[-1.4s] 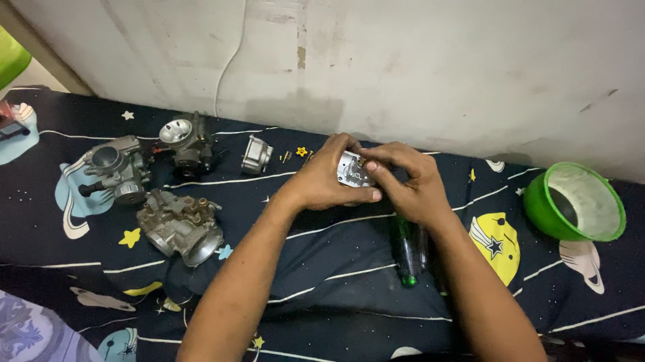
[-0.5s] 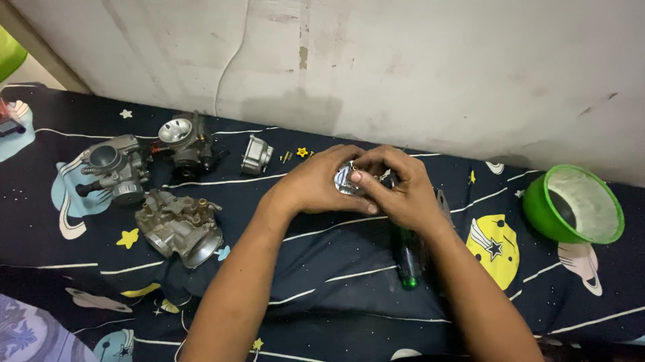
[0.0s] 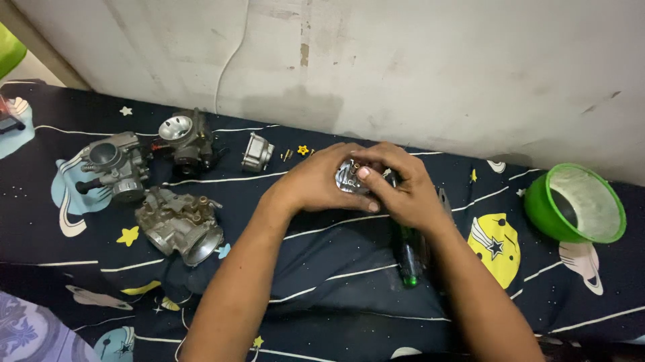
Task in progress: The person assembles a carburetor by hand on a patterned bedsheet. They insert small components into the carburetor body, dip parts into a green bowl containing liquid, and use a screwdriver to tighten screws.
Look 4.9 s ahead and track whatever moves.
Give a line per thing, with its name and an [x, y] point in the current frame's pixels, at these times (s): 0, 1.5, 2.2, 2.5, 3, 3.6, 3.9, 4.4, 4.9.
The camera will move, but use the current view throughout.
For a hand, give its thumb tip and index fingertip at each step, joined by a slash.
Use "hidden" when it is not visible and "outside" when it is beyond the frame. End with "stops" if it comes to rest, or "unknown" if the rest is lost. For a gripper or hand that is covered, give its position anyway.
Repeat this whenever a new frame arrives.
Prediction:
left hand: [376, 210]/[374, 159] [374, 213]/[371, 159] [368, 215]/[366, 156] [366, 217]/[359, 158] [369, 219]/[360, 156] [370, 218]/[358, 159] stops

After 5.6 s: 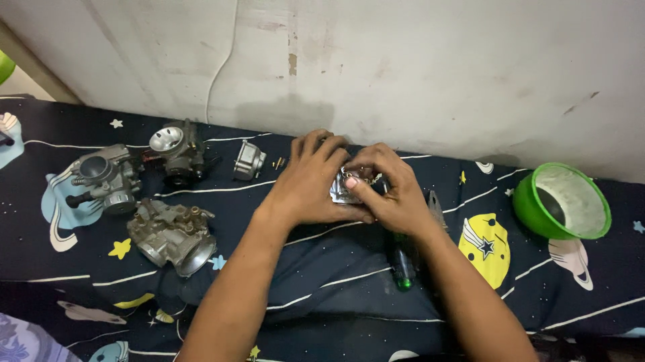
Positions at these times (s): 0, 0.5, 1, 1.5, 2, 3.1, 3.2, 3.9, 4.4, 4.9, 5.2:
right hand: [345, 179]/[346, 167] [349, 177]/[343, 172] [347, 179]/[346, 172] [346, 178]/[348, 172] [345, 180]/[355, 177] [347, 181]/[358, 177] [348, 182]/[358, 174] [351, 181]/[351, 172] stops

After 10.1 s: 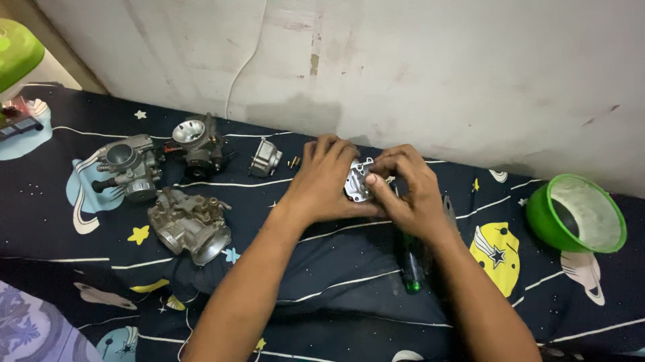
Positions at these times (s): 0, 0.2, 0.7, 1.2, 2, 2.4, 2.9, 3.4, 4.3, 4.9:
left hand: [378, 218]/[357, 161] [376, 218]/[357, 161] [376, 216]/[357, 162] [374, 214]/[356, 161] [379, 219]/[359, 161] [381, 219]/[357, 161] [378, 228]/[362, 157] [379, 224]/[363, 149] [338, 146]/[333, 131] [289, 174]/[295, 157]

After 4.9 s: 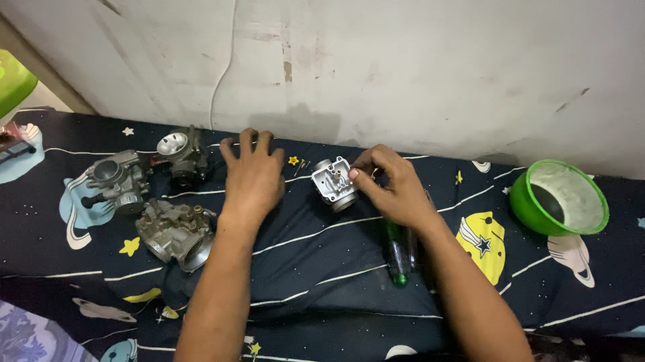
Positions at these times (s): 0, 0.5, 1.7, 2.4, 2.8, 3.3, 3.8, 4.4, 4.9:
left hand: [274, 177]/[279, 161] [287, 166]/[293, 146] [293, 150]/[295, 148] [274, 144]/[277, 143] [280, 143]/[282, 143] [276, 172]/[281, 174] [270, 168]/[273, 175] [280, 175]/[281, 173] [304, 188]/[299, 178]
right hand: [348, 171]/[356, 173] [349, 171]/[356, 172] [336, 151]/[342, 143] [303, 149]/[303, 148] [307, 153]/[309, 156] [302, 156]/[307, 158] [299, 164]/[305, 165] [305, 149]/[307, 149] [333, 146]/[332, 142]

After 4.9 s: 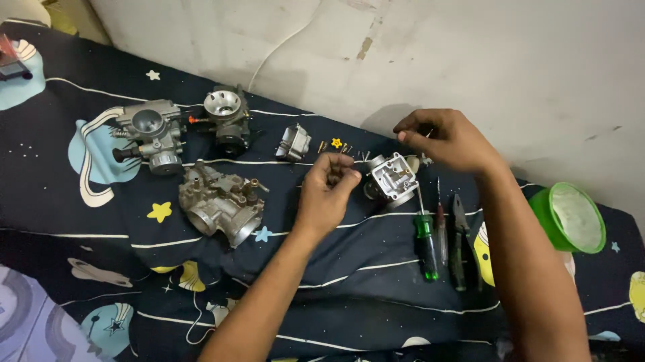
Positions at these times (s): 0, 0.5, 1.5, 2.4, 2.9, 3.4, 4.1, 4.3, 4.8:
left hand: [358, 174]/[351, 163] [352, 170]/[346, 159] [326, 144]/[329, 139] [317, 141]/[322, 140] stops
right hand: [402, 137]/[397, 132] [412, 150]/[408, 144] [393, 137]/[388, 133] [348, 137]/[350, 137] [338, 143]/[339, 140] [322, 148]/[327, 142] stops

